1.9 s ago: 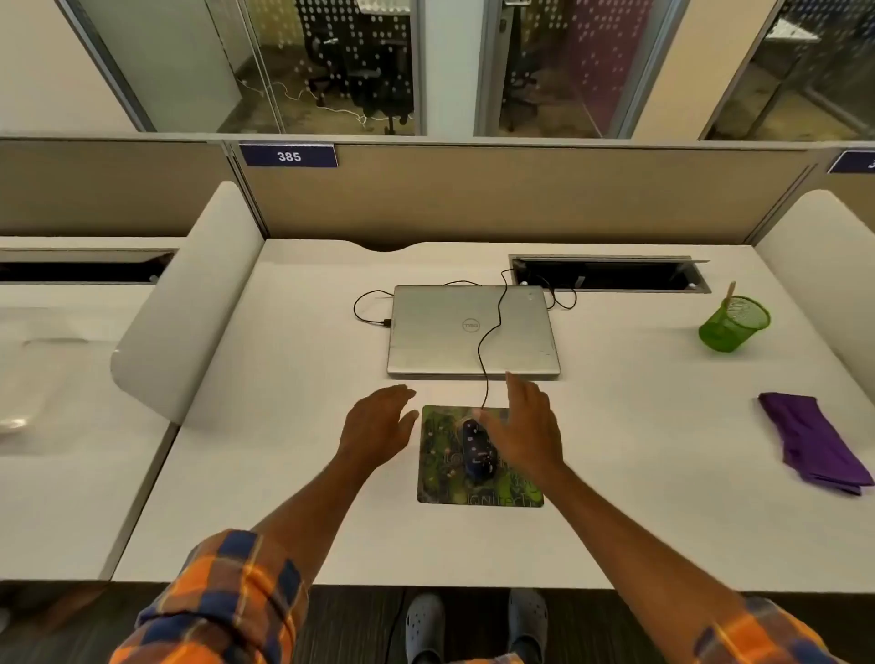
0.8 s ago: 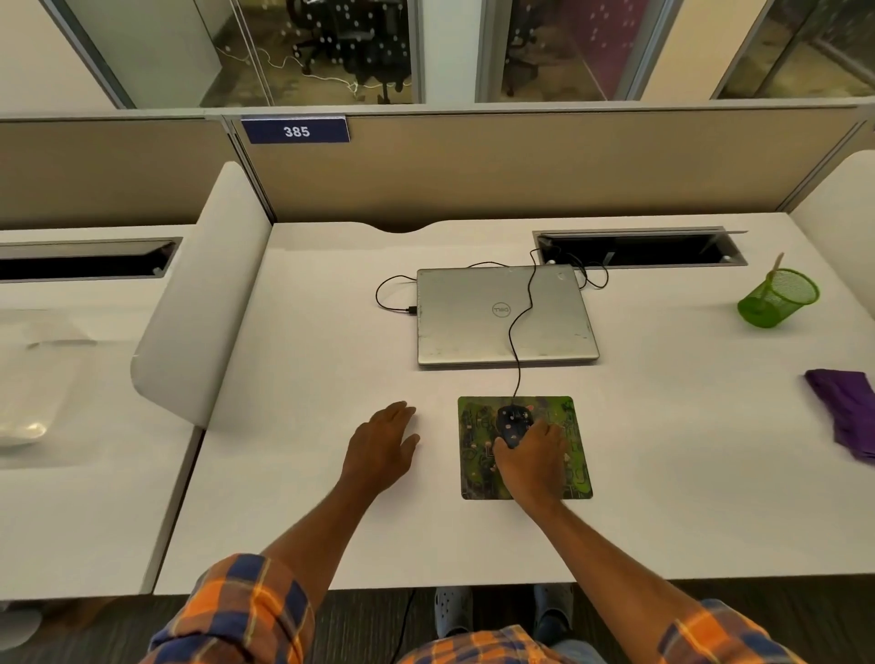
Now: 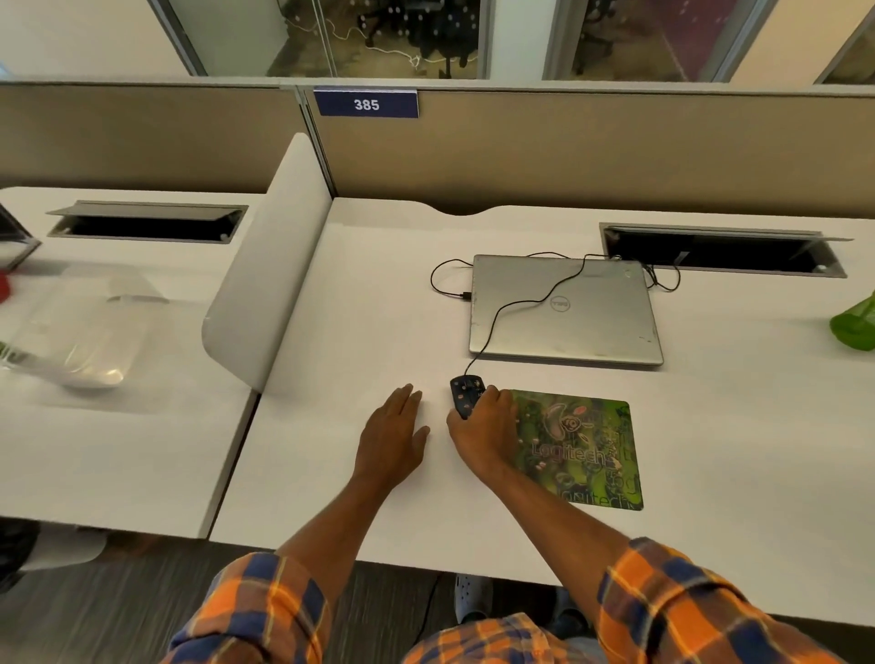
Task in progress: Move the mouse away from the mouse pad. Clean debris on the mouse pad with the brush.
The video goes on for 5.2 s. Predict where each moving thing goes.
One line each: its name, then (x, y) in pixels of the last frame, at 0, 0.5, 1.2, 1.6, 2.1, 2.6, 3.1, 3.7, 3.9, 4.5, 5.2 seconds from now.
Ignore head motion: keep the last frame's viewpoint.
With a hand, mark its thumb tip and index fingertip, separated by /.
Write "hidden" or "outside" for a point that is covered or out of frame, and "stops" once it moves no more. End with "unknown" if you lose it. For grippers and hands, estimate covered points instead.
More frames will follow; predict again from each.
small wooden-handled brush: outside outside outside outside outside outside outside outside outside (733, 357) (619, 403)
left hand: (424, 427)/(414, 390) (419, 432)/(408, 396) (493, 402)/(495, 378) (616, 395)/(615, 367) (735, 396)/(727, 369) (735, 394)/(724, 368) (737, 391)/(726, 366) (738, 391)/(730, 366) (737, 392)/(730, 368) (621, 401)/(616, 372) (573, 422)/(573, 405)
right hand: (453, 411)/(484, 396) (446, 414)/(481, 398) (542, 397)/(560, 383) (679, 384)/(696, 372) outside outside outside outside outside (737, 365)/(738, 361) (626, 404)/(623, 400)

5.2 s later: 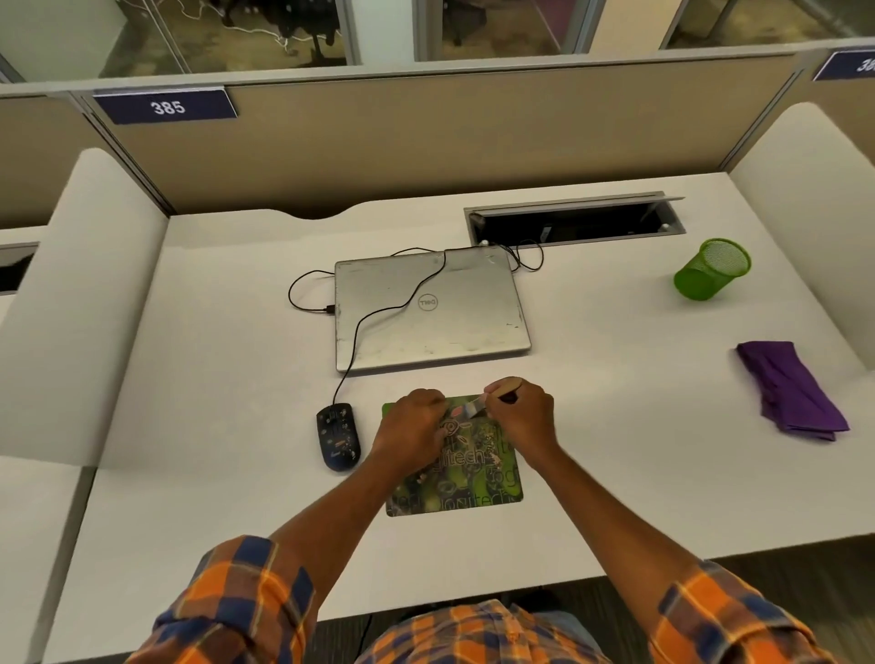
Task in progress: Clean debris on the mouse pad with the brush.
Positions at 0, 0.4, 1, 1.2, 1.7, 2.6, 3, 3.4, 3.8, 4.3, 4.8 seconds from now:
small wooden-handled brush: (488, 398) (488, 390) (485, 404) (516, 407) (482, 418) (536, 409) (519, 405) (525, 407) (507, 433) (490, 442) (542, 441)
right hand: (491, 401)/(487, 397) (484, 395)/(482, 391) (484, 411)/(480, 407) (514, 413)/(511, 410) (478, 425)/(472, 421) (537, 412)/(532, 406) (512, 408)/(512, 405) (517, 414)/(508, 411) (508, 438)/(502, 433) (487, 445)/(480, 442) (540, 441)/(534, 437)

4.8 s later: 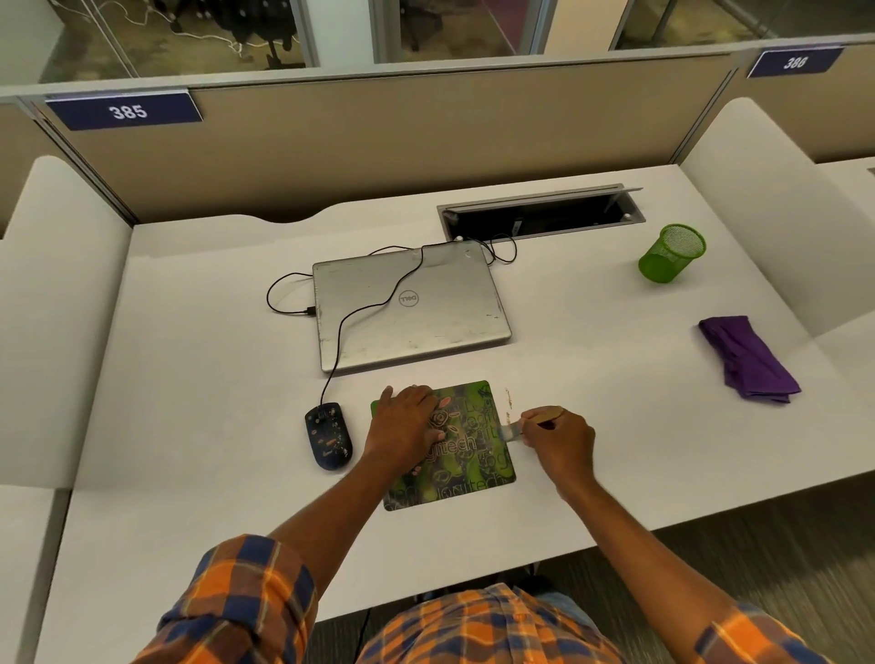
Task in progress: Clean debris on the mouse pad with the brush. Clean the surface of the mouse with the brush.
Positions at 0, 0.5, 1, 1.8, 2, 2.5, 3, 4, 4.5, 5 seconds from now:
black wired mouse: (328, 435) (328, 435) (328, 435) (328, 435) (328, 435) (328, 435) (328, 435) (312, 440) (300, 444) (299, 445)
small wooden-handled brush: (529, 423) (495, 444) (512, 427) (513, 412) (531, 408) (530, 398) (456, 404) (372, 425) (312, 461) (320, 453)
left hand: (445, 429)/(437, 393) (445, 431)/(437, 395) (446, 430)/(438, 395) (446, 431)/(438, 395) (446, 431)/(437, 395) (451, 426)/(436, 385) (399, 434)/(358, 398) (326, 466)/(290, 449) (310, 478)/(275, 450) (303, 478)/(276, 455)
right hand: (528, 422)/(521, 419) (490, 448)/(486, 444) (506, 432)/(499, 429) (511, 416)/(507, 411) (532, 411)/(526, 406) (525, 401)/(523, 395) (449, 407)/(446, 404) (360, 428)/(357, 426) (306, 466)/(302, 462) (313, 456)/(310, 452)

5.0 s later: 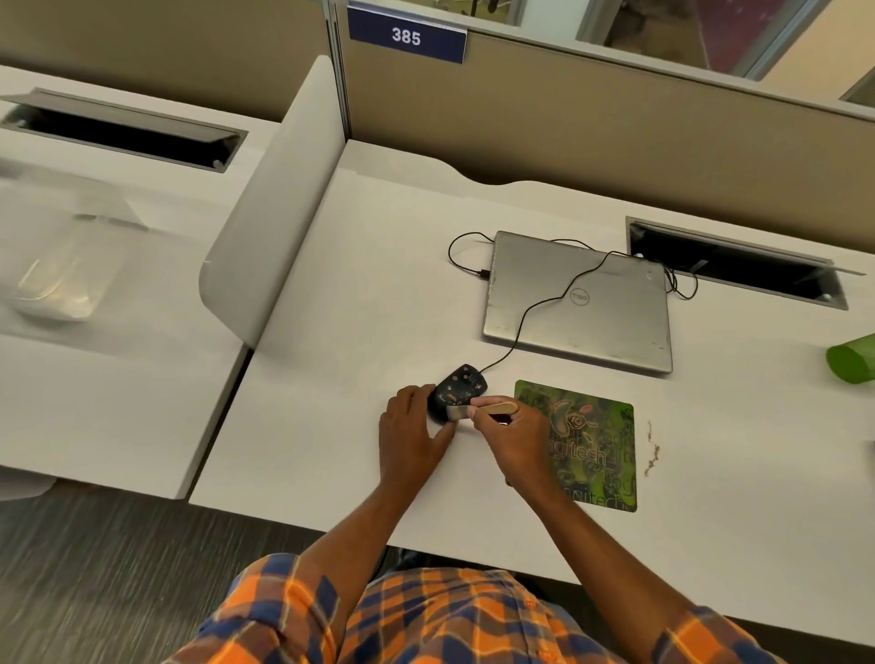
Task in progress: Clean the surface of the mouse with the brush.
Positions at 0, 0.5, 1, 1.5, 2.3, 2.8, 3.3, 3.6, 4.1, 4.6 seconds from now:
small wooden-handled brush: (483, 409) (485, 409) (506, 400) (502, 388) (508, 379) (518, 380) (507, 391) (496, 392) (530, 377) (584, 395)
left hand: (451, 424)/(431, 394) (451, 424)/(430, 393) (452, 423)/(432, 392) (452, 424)/(431, 392) (452, 424)/(431, 392) (453, 423)/(432, 392) (446, 421)/(428, 389) (446, 421)/(429, 389) (454, 419)/(420, 376) (511, 385)/(519, 373)
right hand: (475, 409)/(474, 405) (478, 412)/(476, 406) (499, 401)/(497, 395) (495, 393)/(493, 388) (499, 381)/(500, 377) (505, 382)/(508, 378) (499, 394)/(498, 388) (490, 396)/(489, 392) (520, 378)/(522, 373) (573, 397)/(579, 390)

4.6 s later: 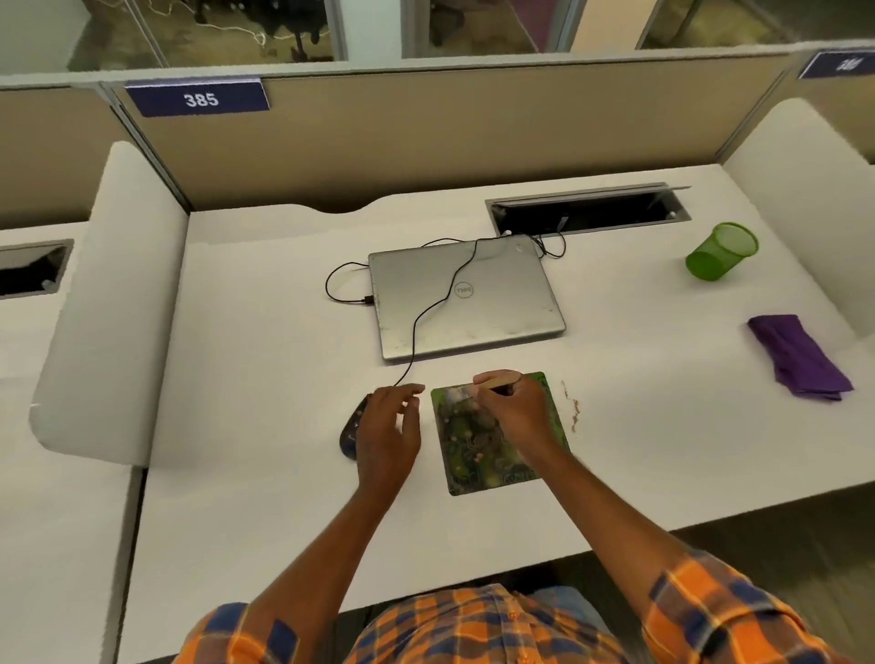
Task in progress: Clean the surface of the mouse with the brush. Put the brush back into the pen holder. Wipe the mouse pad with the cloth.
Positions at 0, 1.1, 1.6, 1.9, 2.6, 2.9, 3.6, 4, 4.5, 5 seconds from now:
small wooden-handled brush: (485, 385) (760, 254) (751, 224) (724, 234) stops
purple cloth: (800, 357) (800, 357) (800, 357) (800, 357) (800, 357) (800, 357) (784, 350) (692, 348) (522, 383) (485, 404)
left hand: (416, 402)/(419, 388) (683, 319)/(675, 296) (682, 311)/(672, 288) (682, 316)/(669, 294) (690, 319)/(678, 298) (694, 330)/(681, 309) (713, 346)/(688, 325) (652, 350)/(627, 330) (488, 372)/(488, 348) (447, 415)/(438, 370)
right hand: (478, 390)/(481, 381) (759, 256)/(757, 253) (758, 229)/(749, 227) (730, 234)/(735, 241) (777, 252)/(780, 244) (776, 339)/(790, 299) (795, 340)/(792, 322) (695, 337)/(692, 315) (528, 375)/(522, 348) (471, 413)/(466, 383)

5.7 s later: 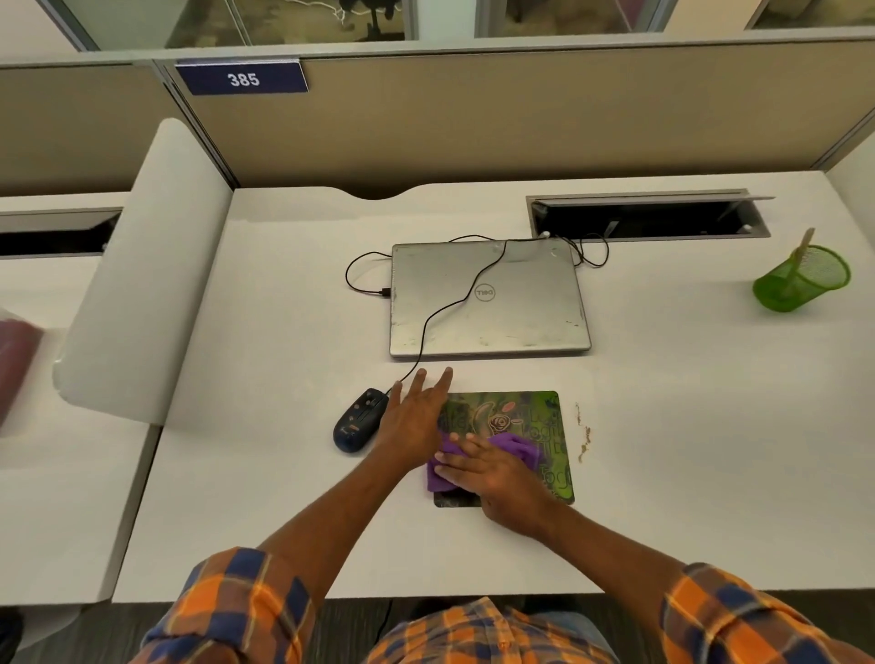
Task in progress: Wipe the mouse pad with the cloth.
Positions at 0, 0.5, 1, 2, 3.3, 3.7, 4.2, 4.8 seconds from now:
purple cloth: (481, 457) (497, 484) (499, 468) (543, 433) (503, 466) (520, 454) (536, 441) (484, 435)
left hand: (435, 428)/(446, 365) (442, 445)/(448, 378) (446, 490)/(440, 394) stops
right hand: (471, 487)/(438, 462) (508, 502)/(469, 488) (497, 489)/(466, 465) (525, 418)/(533, 381) (487, 460)/(500, 425) (493, 436)/(511, 405) (512, 420)/(526, 389) (457, 446)/(464, 410)

